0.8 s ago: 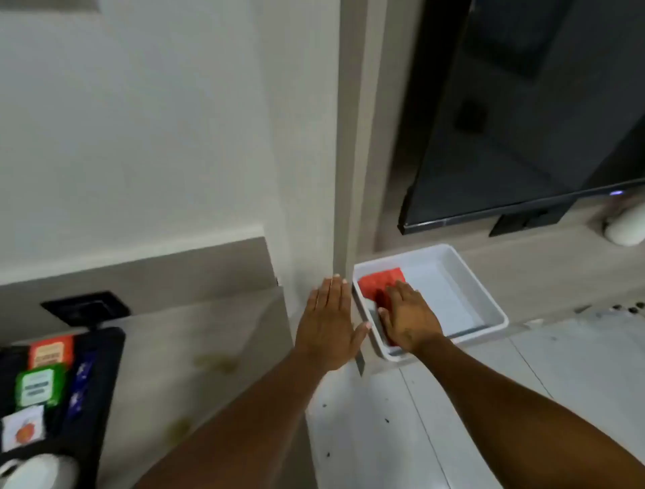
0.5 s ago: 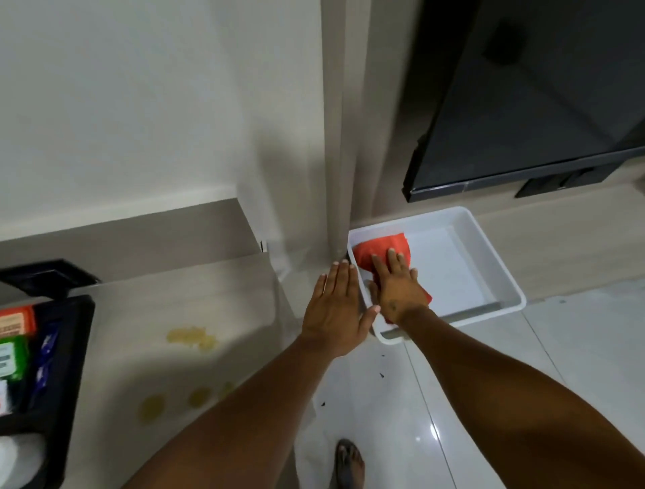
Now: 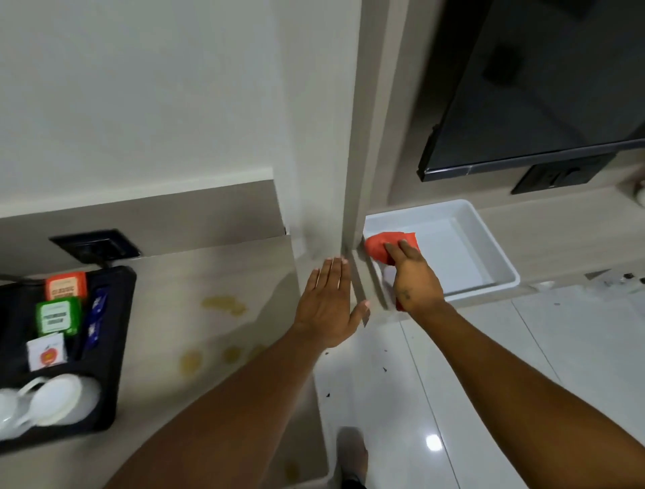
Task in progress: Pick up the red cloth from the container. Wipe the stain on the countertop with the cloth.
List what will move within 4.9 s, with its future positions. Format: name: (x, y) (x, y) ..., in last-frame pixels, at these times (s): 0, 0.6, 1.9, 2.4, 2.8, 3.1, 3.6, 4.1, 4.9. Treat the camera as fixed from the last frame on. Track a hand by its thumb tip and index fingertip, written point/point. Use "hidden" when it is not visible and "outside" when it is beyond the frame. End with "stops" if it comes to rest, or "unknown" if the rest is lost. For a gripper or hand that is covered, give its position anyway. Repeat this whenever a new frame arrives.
red cloth: (393, 254) (286, 436) (265, 313) (233, 284) (200, 299) (178, 296) (180, 320) (201, 332) (198, 350)
left hand: (365, 299)/(342, 261) (185, 473)/(163, 419) (185, 453)/(158, 397) stops
right hand: (396, 276)/(388, 244) (275, 457)/(283, 419) (254, 322)/(256, 295) (228, 296)/(221, 278) (200, 317)/(190, 303) (175, 316)/(161, 300) (189, 335)/(169, 327) (212, 344)/(189, 340) (211, 364)/(182, 356)

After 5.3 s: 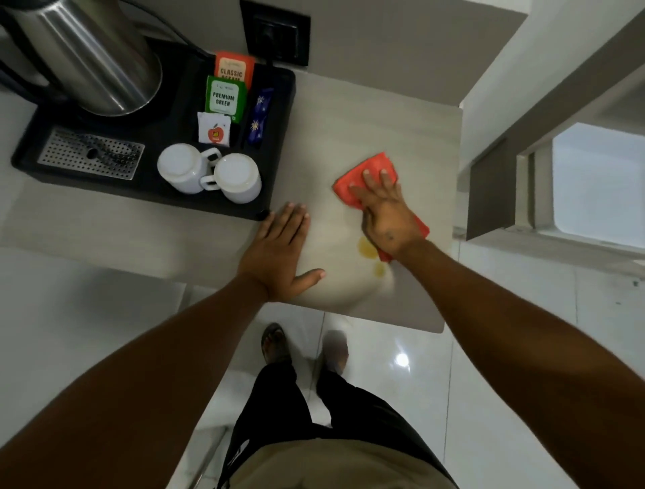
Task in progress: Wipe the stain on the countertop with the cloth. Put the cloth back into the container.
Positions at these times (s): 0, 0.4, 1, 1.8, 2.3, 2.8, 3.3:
red cloth: (374, 193) (394, 219) (384, 221) (342, 166) (392, 142) (459, 225) (552, 189)
left hand: (322, 271)/(304, 214) (300, 284)/(295, 226) (301, 279)/(296, 223) (301, 279)/(297, 226) (300, 280)/(296, 224) (351, 261)/(345, 208) (466, 219)/(457, 170)
right hand: (370, 214)/(353, 187) (382, 231)/(378, 202) (366, 223)/(374, 199) (326, 176)/(331, 151) (373, 146)/(382, 129) (438, 231)/(447, 207) (543, 200)/(558, 168)

